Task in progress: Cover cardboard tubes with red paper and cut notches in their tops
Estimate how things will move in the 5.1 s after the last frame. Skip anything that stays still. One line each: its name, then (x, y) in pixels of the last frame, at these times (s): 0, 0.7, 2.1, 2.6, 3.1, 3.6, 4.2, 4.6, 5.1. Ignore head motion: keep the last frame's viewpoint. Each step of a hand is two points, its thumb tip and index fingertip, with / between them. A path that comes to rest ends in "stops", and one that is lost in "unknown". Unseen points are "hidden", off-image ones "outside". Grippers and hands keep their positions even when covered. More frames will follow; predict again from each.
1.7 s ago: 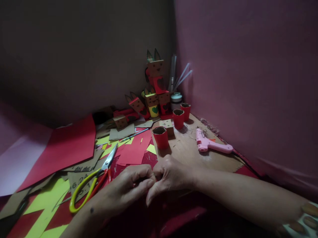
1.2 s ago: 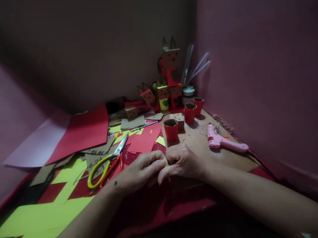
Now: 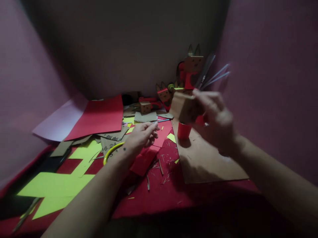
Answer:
small cardboard box with a drawn face: (183, 108) (170, 151) (168, 156) (170, 157) (169, 158) (170, 158) (171, 163) stops
small red paper rectangle: (160, 138) (160, 138) (160, 138) (160, 138) (160, 138) (154, 149) (167, 152) (168, 153) (169, 154)
scissors with yellow and red handles: (112, 151) (112, 151) (125, 147) (125, 144) (129, 143) stops
left hand: (160, 125)/(161, 133) (166, 160)/(173, 145) (138, 172)/(142, 165) (130, 165)/(133, 158) (132, 156)/(134, 149) (164, 148)/(163, 139) (171, 141)/(170, 141) (169, 165)/(163, 146) (168, 167)/(165, 146)
right hand: (190, 119)/(190, 96) (173, 161)/(171, 137) (172, 162)/(166, 145) (171, 166)/(166, 147) (171, 167)/(166, 147) (170, 171)/(167, 141) (178, 151)/(176, 137) (178, 151)/(176, 138) (178, 151)/(174, 141)

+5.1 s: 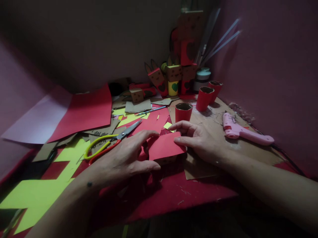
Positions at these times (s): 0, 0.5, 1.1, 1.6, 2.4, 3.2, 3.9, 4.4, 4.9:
small red paper rectangle: (166, 146) (178, 143) (168, 143) (168, 145) (168, 146) (167, 148) (166, 147) (169, 135) (155, 132)
left hand: (163, 164)/(159, 138) (152, 164)/(151, 129) (160, 163)/(158, 136) (161, 164)/(160, 138) (158, 165)/(159, 133) (160, 163)/(159, 140) (159, 167)/(161, 135) (147, 146)/(148, 124) (147, 135)/(146, 144)
right hand: (175, 144)/(170, 131) (187, 130)/(178, 120) (175, 139)/(172, 129) (176, 140)/(171, 131) (175, 141)/(171, 129) (174, 142)/(170, 135) (174, 142)/(171, 135) (181, 134)/(185, 127) (167, 150)/(170, 131)

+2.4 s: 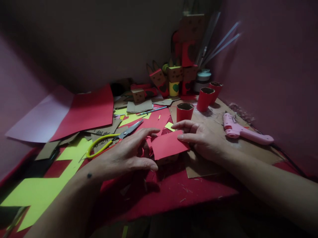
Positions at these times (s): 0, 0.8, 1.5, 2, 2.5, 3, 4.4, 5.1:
small cardboard box with a drawn face: (168, 159) (168, 159) (168, 159) (168, 159) (168, 159) (168, 159) (168, 147) (170, 147)
small red paper rectangle: (169, 145) (168, 147) (168, 146) (171, 134) (157, 131) (129, 149) stops
pink hot glue gun: (241, 132) (241, 132) (241, 132) (241, 132) (241, 132) hidden (234, 174) (213, 167)
left hand: (161, 163)/(160, 133) (162, 161)/(161, 139) (161, 164)/(163, 134) (149, 144)/(150, 123) (151, 133)/(149, 142) (136, 134)/(138, 124) (167, 154)/(165, 137) (162, 151)/(168, 137)
right hand: (177, 140)/(172, 128) (176, 141)/(172, 134) (176, 141)/(172, 134) (183, 132)/(186, 126) (169, 147)/(173, 129) (224, 126)/(220, 121) (217, 184)/(197, 152) (202, 174)/(185, 153)

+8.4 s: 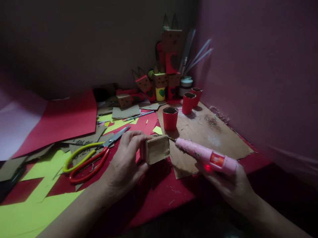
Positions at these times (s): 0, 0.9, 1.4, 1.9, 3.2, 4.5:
pink hot glue gun: (207, 157) (206, 159) (206, 162) (209, 165) (208, 169) (207, 175)
right hand: (200, 164)/(188, 149) (199, 169)/(191, 160) (200, 171)/(190, 164) (204, 175)/(196, 171) (203, 181)/(201, 177) (202, 185)/(203, 187)

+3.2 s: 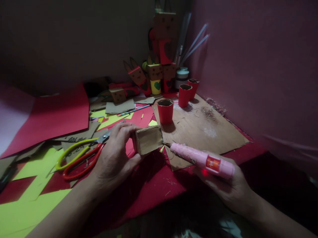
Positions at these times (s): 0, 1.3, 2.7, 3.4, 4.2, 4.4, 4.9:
pink hot glue gun: (203, 160) (202, 166) (202, 167) (201, 166) (200, 167) (202, 167) (200, 169)
right hand: (198, 172)/(196, 168) (197, 176)/(198, 178) (197, 176)/(198, 178) (196, 177)/(198, 181) (194, 177)/(196, 182) (196, 176)/(198, 182) (193, 178)/(192, 183)

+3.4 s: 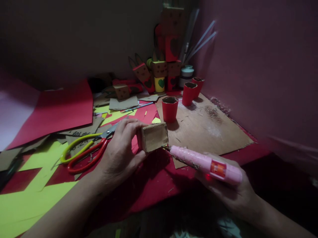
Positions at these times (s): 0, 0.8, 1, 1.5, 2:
right hand: (201, 174)/(203, 178) (198, 175)/(200, 180) (200, 174)/(203, 179) (198, 176)/(196, 180) (199, 175)/(196, 178)

